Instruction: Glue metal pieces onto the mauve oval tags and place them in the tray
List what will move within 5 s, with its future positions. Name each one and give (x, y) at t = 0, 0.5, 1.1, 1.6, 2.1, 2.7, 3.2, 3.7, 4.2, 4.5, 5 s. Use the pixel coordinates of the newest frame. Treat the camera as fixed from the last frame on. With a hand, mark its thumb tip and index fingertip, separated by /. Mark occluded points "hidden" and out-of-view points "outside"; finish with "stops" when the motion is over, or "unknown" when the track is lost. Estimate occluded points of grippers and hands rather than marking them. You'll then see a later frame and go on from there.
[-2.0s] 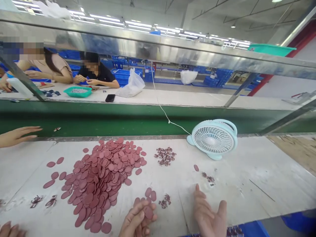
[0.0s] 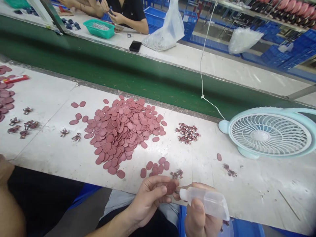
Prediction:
translucent glue bottle: (206, 201) (225, 185) (207, 172) stops
mauve oval tag: (170, 188) (169, 185) (160, 178) (169, 185) (170, 189) (173, 188) (213, 203) outside (233, 227) (233, 225) hidden
small metal clasp piece: (175, 176) (175, 176) (175, 176) (183, 192) (175, 188) (176, 187) (213, 201) outside (233, 226) (232, 223) hidden
mauve oval tag: (162, 161) (162, 161) (162, 161) (162, 161) (162, 161) (162, 161) (162, 161) (161, 155) (161, 153) (160, 152) (172, 189)
left hand: (168, 188)/(170, 180) (166, 187)/(167, 180) (156, 178)/(158, 172) (166, 189)/(167, 179) (169, 195)/(167, 194) (170, 193)/(170, 195) (164, 166)/(167, 164) (163, 160)/(162, 157) (161, 160)/(163, 157) (165, 157)/(167, 151) (174, 187)/(177, 181)
right hand: (194, 196)/(195, 186) (231, 187)/(217, 176) (186, 184)/(182, 178) (185, 192)/(183, 183) (175, 192)/(172, 184) (176, 190)/(174, 186) (216, 204)/(213, 198) (248, 236)/(246, 235) (232, 222)/(234, 221) (241, 224)/(244, 223) (245, 200)/(225, 189)

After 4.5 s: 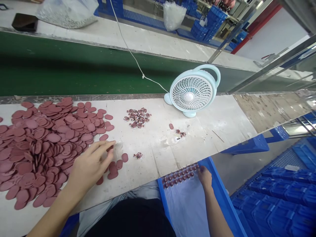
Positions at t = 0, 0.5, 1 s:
translucent glue bottle: (169, 142) (169, 142) (173, 153)
mauve oval tag: (110, 148) (126, 177) (123, 181)
left hand: (111, 152)/(115, 145) (121, 176)/(126, 168) (116, 177)/(121, 172)
right hand: (200, 164)/(202, 163) (187, 150)/(175, 149) (170, 150)/(158, 151)

